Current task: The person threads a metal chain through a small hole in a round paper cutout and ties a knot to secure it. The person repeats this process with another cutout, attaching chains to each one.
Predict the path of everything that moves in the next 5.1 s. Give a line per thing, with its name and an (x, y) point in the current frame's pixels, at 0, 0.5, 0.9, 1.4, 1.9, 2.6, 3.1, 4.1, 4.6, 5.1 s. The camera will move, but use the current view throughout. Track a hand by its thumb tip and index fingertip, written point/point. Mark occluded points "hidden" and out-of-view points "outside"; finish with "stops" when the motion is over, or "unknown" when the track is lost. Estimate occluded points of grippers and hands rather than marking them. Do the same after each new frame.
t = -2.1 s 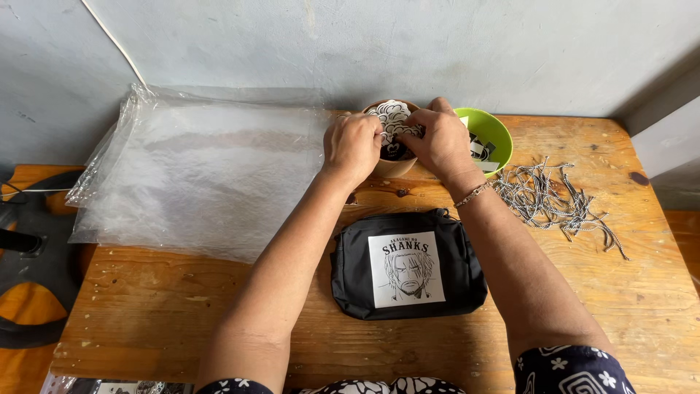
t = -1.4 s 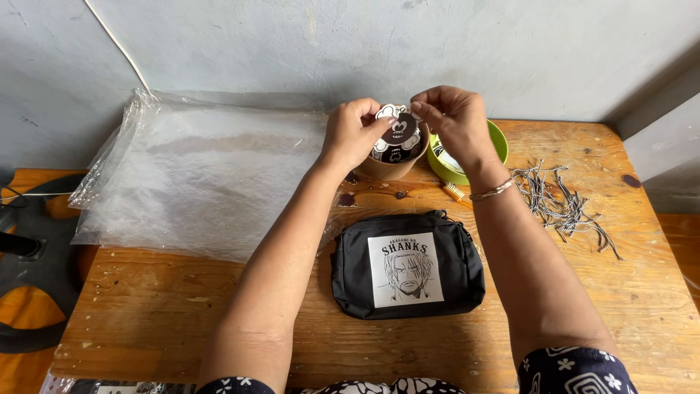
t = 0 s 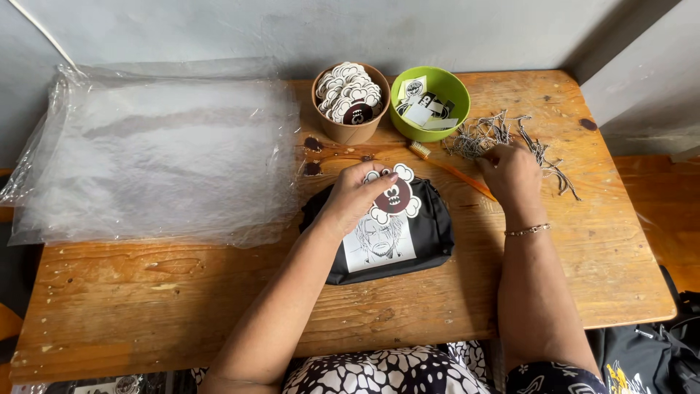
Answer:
round skull-and-crossbones paper tag: (393, 195) (388, 201) (390, 204) (385, 225) (386, 219) (389, 214) (393, 201) stops
thin black-and-white chain cord: hidden hidden (517, 132) (408, 188) (433, 213) (418, 194) (427, 184) (406, 188) (401, 185) (397, 186)
left hand: (402, 181)/(400, 178) (396, 185)/(395, 182) (393, 185)/(393, 187) (397, 204)/(398, 208) (397, 197)/(397, 203) (396, 192)/(397, 193) (390, 185)/(395, 184) (393, 192)/(394, 177) (395, 191)/(397, 176) (395, 191)/(398, 181)
right hand: (480, 162)/(486, 158) (492, 145)/(493, 141) (524, 128)/(527, 132) (412, 193)/(416, 195) (450, 221)/(452, 222) (414, 201)/(410, 197) (420, 187)/(421, 188) (402, 190)/(406, 186) (401, 184)/(406, 184) (398, 186)/(405, 190)

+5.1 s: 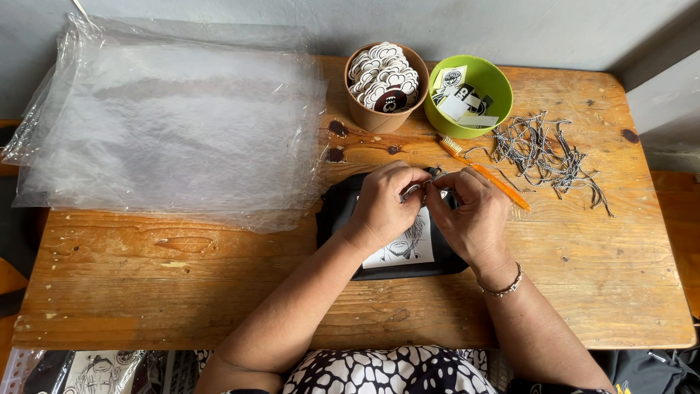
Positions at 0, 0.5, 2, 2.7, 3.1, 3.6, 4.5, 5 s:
round skull-and-crossbones paper tag: (420, 194) (424, 195) (430, 211) (426, 205) (429, 208) (426, 197) (424, 195) (426, 190)
left hand: (424, 188)/(430, 179) (424, 189)/(432, 166) (431, 186)/(434, 185) (429, 180)/(431, 177) (432, 182)/(433, 178) (443, 194)/(444, 178) (429, 187)/(427, 171) (430, 184)/(427, 172)
right hand: (429, 184)/(436, 190) (428, 184)/(439, 175) (434, 187)/(440, 182) (436, 185)/(437, 178) (437, 183)/(439, 183) (442, 180)/(441, 181) (434, 178)/(439, 175) (439, 180)/(442, 183)

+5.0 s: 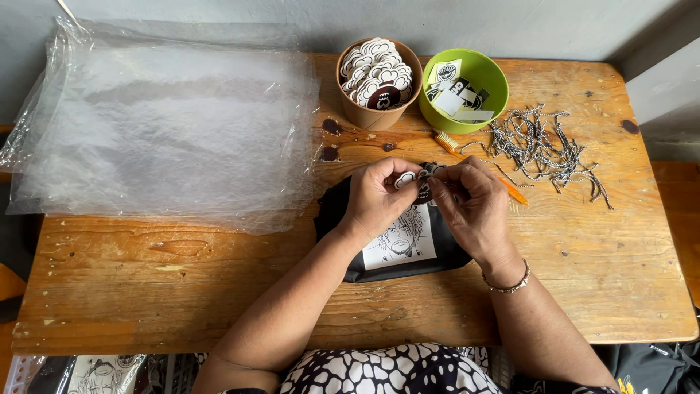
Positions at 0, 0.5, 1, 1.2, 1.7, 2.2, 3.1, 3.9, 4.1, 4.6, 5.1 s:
round skull-and-crossbones paper tag: (421, 188) (421, 189) (422, 186) (423, 186) (421, 188) (422, 204) (429, 201) (427, 199) (427, 197) (428, 189) (425, 210)
thin black-and-white chain cord: (429, 175) hidden hidden hidden hidden (453, 217) (458, 217) (429, 181) (430, 180) (428, 180) (428, 190)
left hand: (425, 182)/(422, 169) (428, 185)/(427, 172) (424, 184)/(429, 170) (423, 183)/(427, 170) (425, 183)/(425, 171) (441, 186)/(441, 184) (427, 196)/(432, 175) (423, 193)/(426, 180) (424, 195)/(426, 179) (427, 188)/(424, 177) (421, 189)/(424, 184)
right hand: (434, 178)/(437, 181) (431, 178)/(433, 180) (429, 174)/(433, 171) (432, 172)/(429, 169) (431, 178)/(430, 170) (429, 185)/(427, 184) (431, 186)/(433, 185) (433, 183)/(438, 185) (433, 183)/(440, 185) (429, 181)/(437, 183) (428, 192)/(433, 186)

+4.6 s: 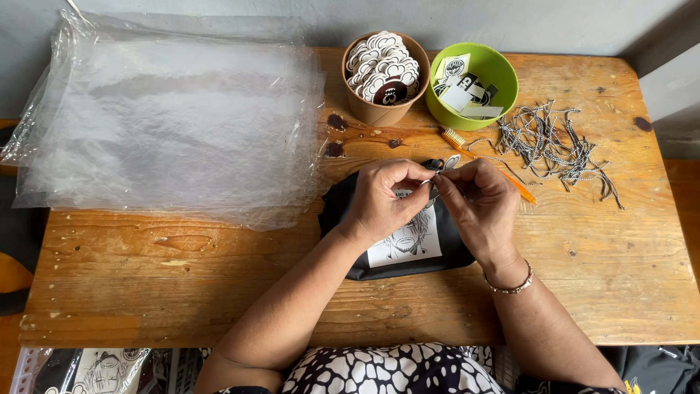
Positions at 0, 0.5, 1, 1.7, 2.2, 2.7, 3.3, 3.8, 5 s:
round skull-and-crossbones paper tag: (435, 186) (432, 207) (436, 210) (430, 212) (431, 207) (428, 202) (433, 187) stops
thin black-and-white chain cord: (435, 177) (436, 188) (461, 211) (451, 196) (436, 187) (433, 176) stops
left hand: (434, 186)/(431, 175) (428, 187)/(431, 181) (444, 190)/(445, 184) (441, 181)/(444, 186) (423, 168)/(429, 180) (436, 185)/(435, 170) (423, 174)/(428, 165) (426, 174)/(431, 167) (429, 184)/(435, 174)
right hand: (436, 178)/(445, 180) (435, 190)/(440, 183) (441, 193)/(445, 187) (436, 187)/(439, 179) (433, 183)/(435, 177) (432, 177)/(439, 171) (445, 174)/(442, 180) (440, 172)/(446, 179) (436, 176)/(438, 172)

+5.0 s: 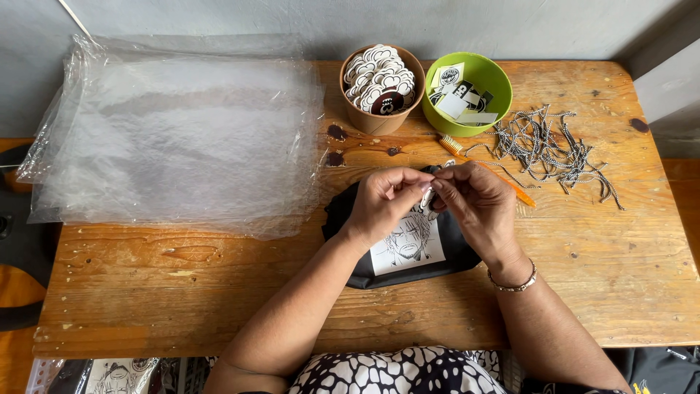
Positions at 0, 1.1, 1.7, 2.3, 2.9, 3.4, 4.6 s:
left hand: (426, 189)/(432, 180) (431, 189)/(431, 182) (427, 184)/(424, 185) (425, 187)/(426, 188) (429, 181)/(426, 197) (428, 197)/(429, 194) (425, 187)/(425, 172)
right hand: (434, 181)/(436, 178) (437, 181)/(436, 188) (432, 189)/(434, 191) (437, 188)/(437, 190) (438, 191)/(441, 193) (438, 191)/(439, 196) (434, 182)/(438, 187)

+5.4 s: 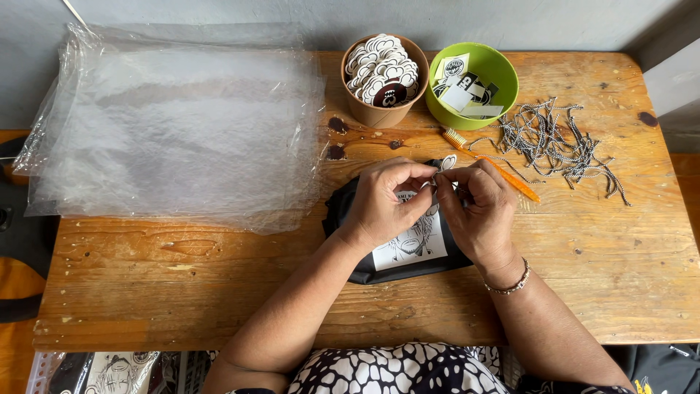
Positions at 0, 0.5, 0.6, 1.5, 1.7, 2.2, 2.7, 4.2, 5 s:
left hand: (434, 186)/(437, 174) (428, 178)/(435, 170) (430, 180)/(435, 169) (427, 174)/(431, 172) (430, 178)/(430, 173) (422, 171)/(421, 166) (442, 198)/(434, 170) (428, 178)/(434, 163) (432, 181)/(437, 164)
right hand: (438, 176)/(443, 179) (439, 176)/(444, 178) (438, 178)/(444, 179) (437, 177)/(439, 177) (432, 179)/(435, 178) (428, 179)/(425, 171) (435, 177)/(438, 169) (439, 174)/(440, 178) (435, 172)/(438, 170)

